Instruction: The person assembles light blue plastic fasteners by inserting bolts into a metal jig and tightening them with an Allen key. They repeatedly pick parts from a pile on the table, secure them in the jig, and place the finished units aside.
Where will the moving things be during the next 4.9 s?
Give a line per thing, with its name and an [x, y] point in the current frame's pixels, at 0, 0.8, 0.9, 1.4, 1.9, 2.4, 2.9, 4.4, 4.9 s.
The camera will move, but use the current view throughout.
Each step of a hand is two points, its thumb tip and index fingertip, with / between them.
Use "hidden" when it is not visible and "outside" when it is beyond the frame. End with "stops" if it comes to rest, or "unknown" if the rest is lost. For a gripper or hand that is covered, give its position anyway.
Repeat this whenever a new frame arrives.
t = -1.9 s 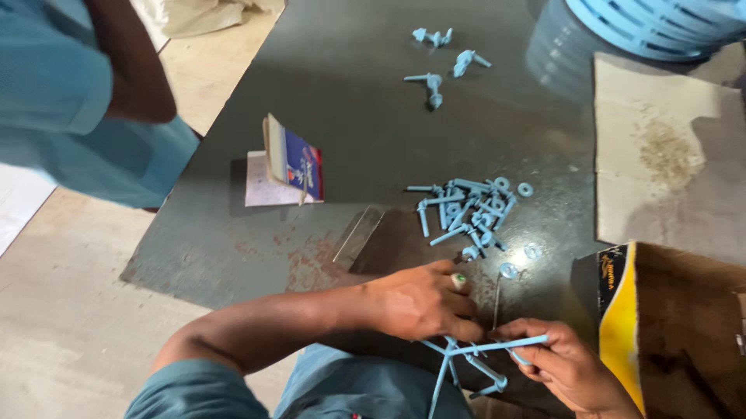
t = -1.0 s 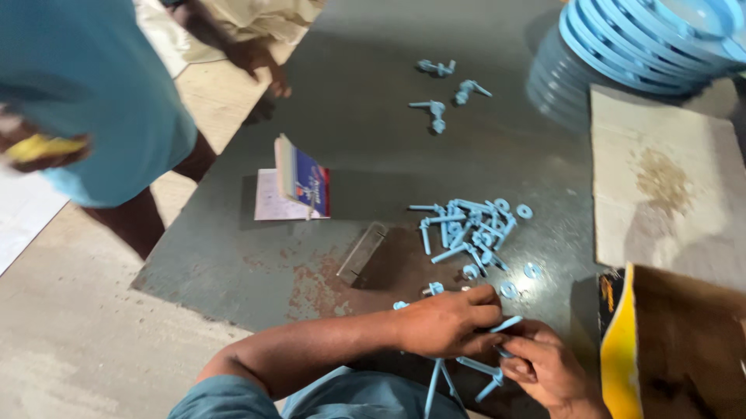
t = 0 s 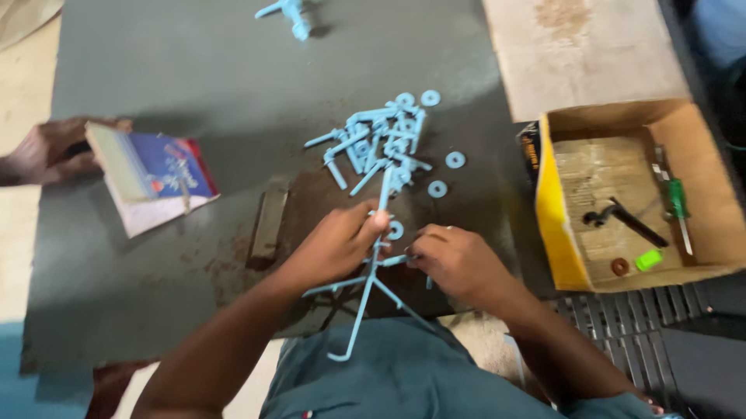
light blue branched plastic sprue: [373, 272] [391, 240] [398, 232] [406, 261] [380, 255] [387, 245] [438, 235] [444, 227] [440, 223]
left hand: [386, 215]/[383, 226] [381, 182]/[393, 209] [394, 190]/[404, 206] [413, 230]/[415, 217] [387, 247]/[382, 224] [398, 230]/[372, 199] [361, 282]/[389, 261] [348, 177]/[346, 204] [365, 184]/[357, 162]
right hand: [413, 269]/[413, 253] [423, 228]/[431, 217] [428, 222]/[434, 213] [445, 240]/[446, 227] [428, 220]/[432, 219] [384, 236]/[377, 232] [433, 209]/[427, 234] [445, 218]/[450, 207] [437, 209]/[430, 200]

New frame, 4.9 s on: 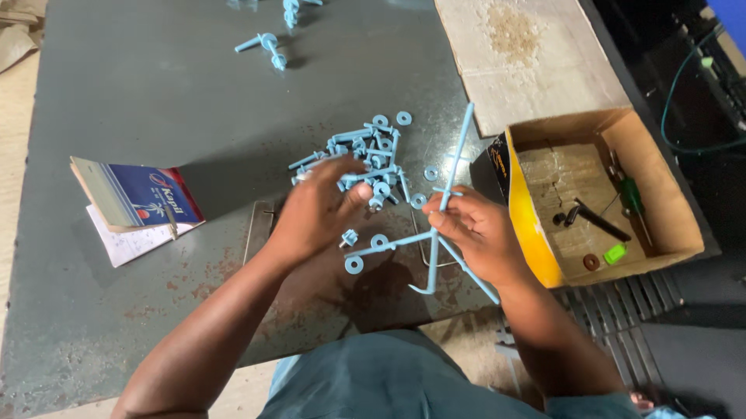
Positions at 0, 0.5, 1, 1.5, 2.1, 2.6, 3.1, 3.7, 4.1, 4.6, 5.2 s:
light blue branched plastic sprue: [436, 232] [594, 311] outside hidden hidden hidden hidden hidden hidden hidden hidden
rectangular metal jig: [260, 229] [260, 229] [260, 229] [260, 229] [260, 229] [260, 229] [276, 224] [343, 222] [354, 217] [326, 214] [325, 224]
metal Allen key: [424, 256] [424, 256] [424, 256] [424, 256] [424, 256] [424, 256] [424, 256] [424, 256] [424, 256] [424, 256] [428, 216]
light blue knob with metal pin: hidden hidden hidden hidden hidden [417, 199] [381, 211] [358, 194] [364, 200] [321, 184] [326, 189]
left hand: [366, 195]/[359, 176] [365, 216]/[370, 201] [457, 243]/[459, 230] unknown
right hand: [433, 218]/[426, 211] [598, 306]/[604, 295] outside outside outside [414, 208]/[416, 189] [380, 218]/[376, 205] [364, 203]/[367, 184] [365, 205]/[372, 190] [425, 203]/[423, 176] [435, 229]/[446, 229]

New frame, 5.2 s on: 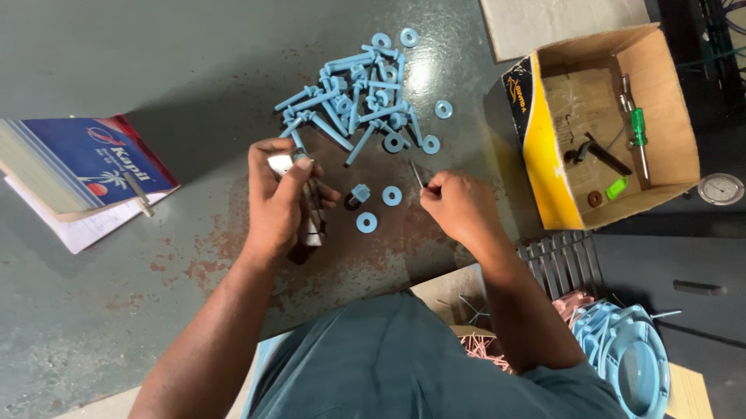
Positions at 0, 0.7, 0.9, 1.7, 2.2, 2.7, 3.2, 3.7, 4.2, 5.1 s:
rectangular metal jig: [303, 200] [299, 196] [298, 191] [321, 202] [335, 209] [319, 200] [284, 180] [304, 175] [332, 191] [357, 199]
metal Allen key: [418, 179] [405, 175] [354, 209] [364, 202] [384, 213] [354, 201] [321, 189] [326, 185] [342, 175] [370, 186]
light blue knob with metal pin: [300, 156] [279, 160] hidden hidden hidden hidden hidden hidden hidden hidden
left hand: [304, 163]/[291, 147] [293, 154]/[296, 144] [316, 182]/[301, 160] [351, 210]/[338, 190] [351, 212]/[335, 179] [350, 207]/[325, 179] [289, 150]/[287, 164] [304, 130]/[304, 147] [326, 135]/[332, 149] [365, 133]/[359, 146]
right hand: [424, 191]/[435, 191] [411, 197]/[417, 187] [365, 226]/[368, 220] [365, 210]/[375, 220] [384, 241]/[390, 211] [368, 220]/[382, 230] [324, 229]/[344, 226] [330, 234]/[349, 225] [355, 200]/[353, 200] [388, 236]/[387, 232]

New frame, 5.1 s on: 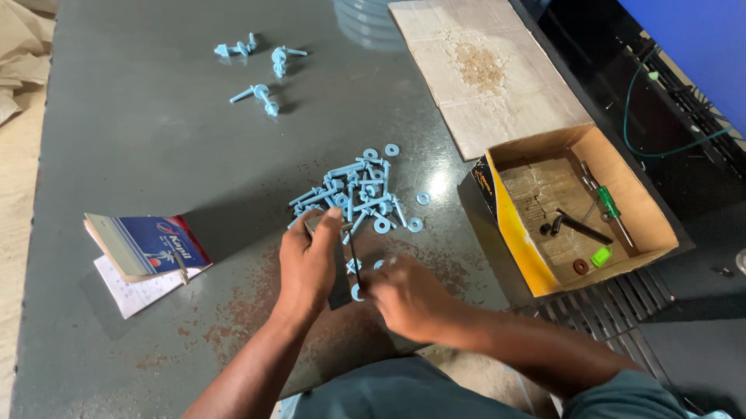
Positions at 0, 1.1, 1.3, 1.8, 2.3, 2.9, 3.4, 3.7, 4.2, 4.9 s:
rectangular metal jig: [338, 265] [323, 258] [344, 263] [347, 261] [345, 267] [344, 278] [333, 271] [319, 262] [323, 279] [345, 296]
metal Allen key: [354, 258] [353, 259] [363, 228] [371, 254] [370, 265] [364, 241] [353, 233] [355, 255] [388, 254] [371, 242]
left hand: [335, 217]/[339, 229] [326, 205]/[332, 221] [347, 216]/[352, 221] [356, 215]/[358, 230] [350, 215]/[356, 235] [350, 229]/[354, 239] [337, 222]/[340, 229] [318, 211]/[328, 220] [321, 230]/[330, 232] [352, 255]/[348, 260]
right hand: [366, 293]/[365, 289] [376, 295]/[378, 294] [368, 240]/[360, 241] [373, 281]/[379, 276] [382, 295]/[389, 293] [373, 250]/[369, 247] [355, 224]/[360, 223] [388, 272]/[388, 267] [399, 276]/[407, 271] [366, 272]/[374, 268]

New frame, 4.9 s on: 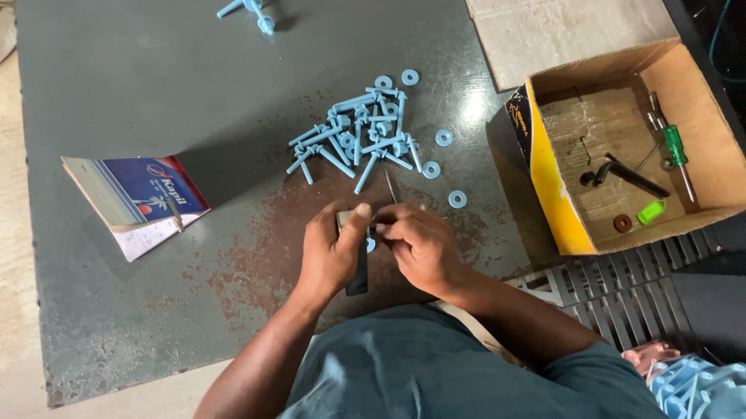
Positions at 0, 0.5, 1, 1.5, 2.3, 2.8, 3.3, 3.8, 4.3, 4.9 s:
rectangular metal jig: [354, 253] [359, 266] [372, 263] [385, 261] [366, 290] [337, 291] [312, 292] [311, 291] [312, 296] [315, 299]
metal Allen key: [392, 190] [392, 190] [392, 190] [392, 190] [392, 190] [392, 190] [360, 203] [353, 187] stops
light blue plastic washer: [369, 244] [369, 244] [369, 244] [369, 244] [369, 244] [369, 244] [369, 244] [364, 249] [416, 183] [395, 147]
light blue plastic washer: [457, 199] [457, 199] [457, 199] [457, 199] [457, 199] [457, 199] [457, 199] [457, 199] [423, 168] [411, 133]
pile of light blue bolts and washers: [359, 130] [359, 130] [359, 130] [359, 130] [359, 130] [359, 130] [341, 138] [328, 126] stops
left hand: [365, 209]/[361, 212] [359, 205]/[366, 224] [379, 204]/[381, 220] [392, 198]/[398, 219] [363, 234]/[369, 242] [316, 244]/[323, 236] [285, 248]/[304, 258] [288, 254]/[307, 265] [286, 256]/[304, 266] [287, 260]/[309, 267]
right hand: [380, 230]/[389, 226] [383, 231]/[387, 225] [409, 229]/[409, 218] [421, 225]/[425, 222] [376, 259]/[378, 244] [379, 184]/[384, 157] [370, 173]/[389, 116] [373, 261]/[375, 237] [408, 190]/[427, 150] [359, 240]/[353, 227]

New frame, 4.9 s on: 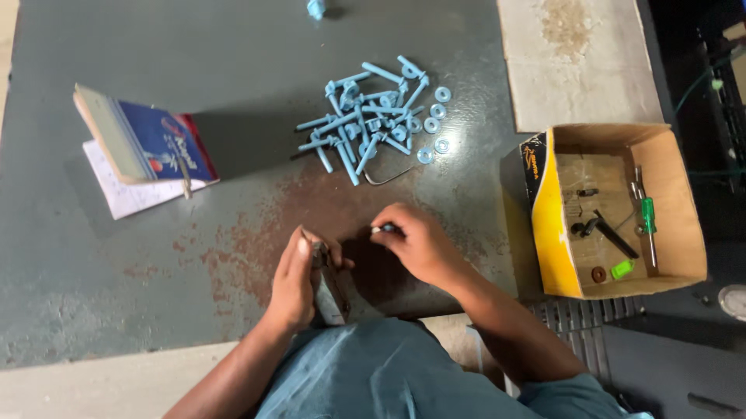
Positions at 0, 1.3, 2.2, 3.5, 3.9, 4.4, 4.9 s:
rectangular metal jig: [328, 284] [362, 267] [314, 210] [347, 206] [350, 205] [350, 197] [353, 194]
metal Allen key: [384, 182] [384, 182] [379, 228] [402, 243] [389, 222] [390, 218] [388, 214]
light blue knob with metal pin: [386, 228] [380, 238] hidden [368, 188] [371, 185] stops
left hand: [307, 240]/[324, 251] [372, 246]/[373, 235] [320, 180]/[322, 181] [356, 186]/[364, 184] [359, 191]/[363, 181] [366, 197]/[362, 179] [370, 197]/[364, 177]
right hand: [378, 233]/[375, 220] [390, 251]/[392, 229] [391, 270]/[397, 254] [413, 270]/[411, 273] [392, 250]/[400, 257] [394, 251]/[405, 263] [389, 244]/[401, 257]

